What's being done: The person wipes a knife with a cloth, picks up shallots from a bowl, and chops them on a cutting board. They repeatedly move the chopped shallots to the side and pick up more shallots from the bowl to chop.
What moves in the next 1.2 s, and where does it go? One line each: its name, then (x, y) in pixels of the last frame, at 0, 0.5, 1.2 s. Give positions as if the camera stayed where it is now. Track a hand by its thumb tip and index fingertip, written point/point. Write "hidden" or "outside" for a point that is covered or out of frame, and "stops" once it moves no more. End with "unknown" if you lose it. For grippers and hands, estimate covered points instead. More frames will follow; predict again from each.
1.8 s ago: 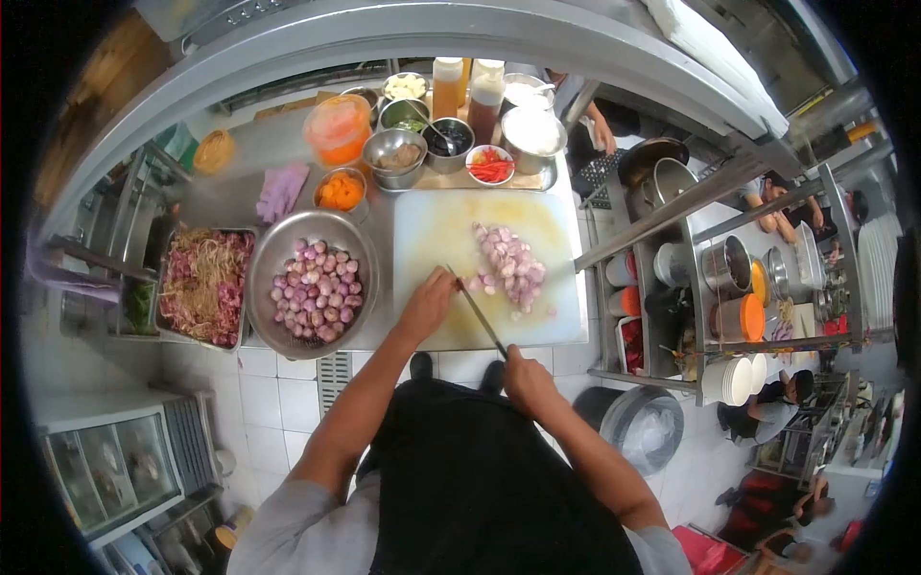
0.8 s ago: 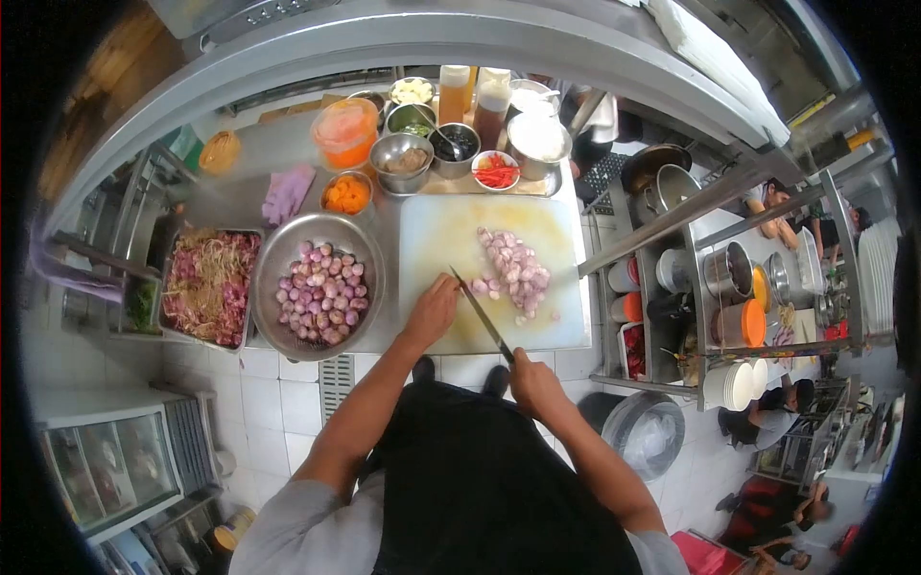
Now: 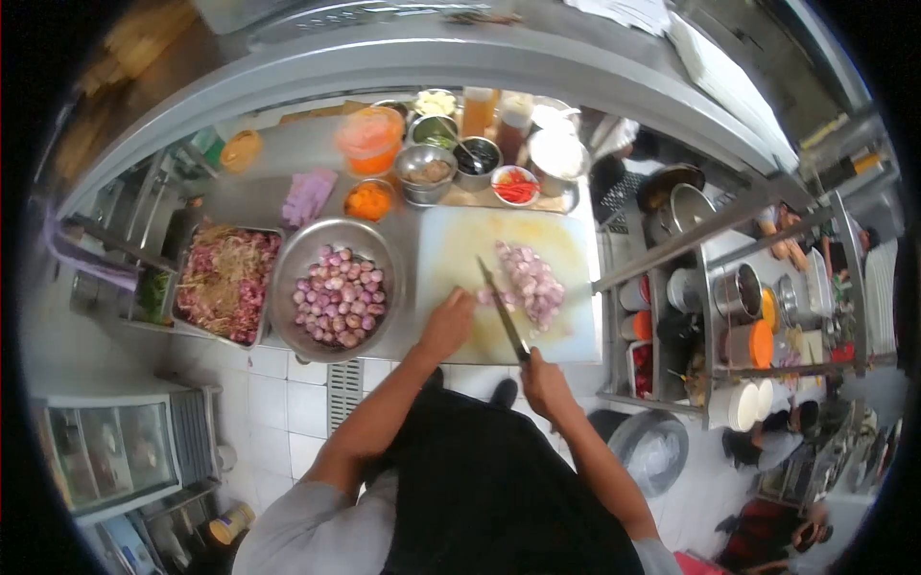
kitchen knife: (508, 321) (517, 325) (527, 312)
left hand: (468, 310)/(472, 303) (481, 323)/(480, 290) (365, 289)/(358, 275)
right hand: (523, 367)/(530, 365) (528, 363)/(524, 367) (544, 346)/(551, 349)

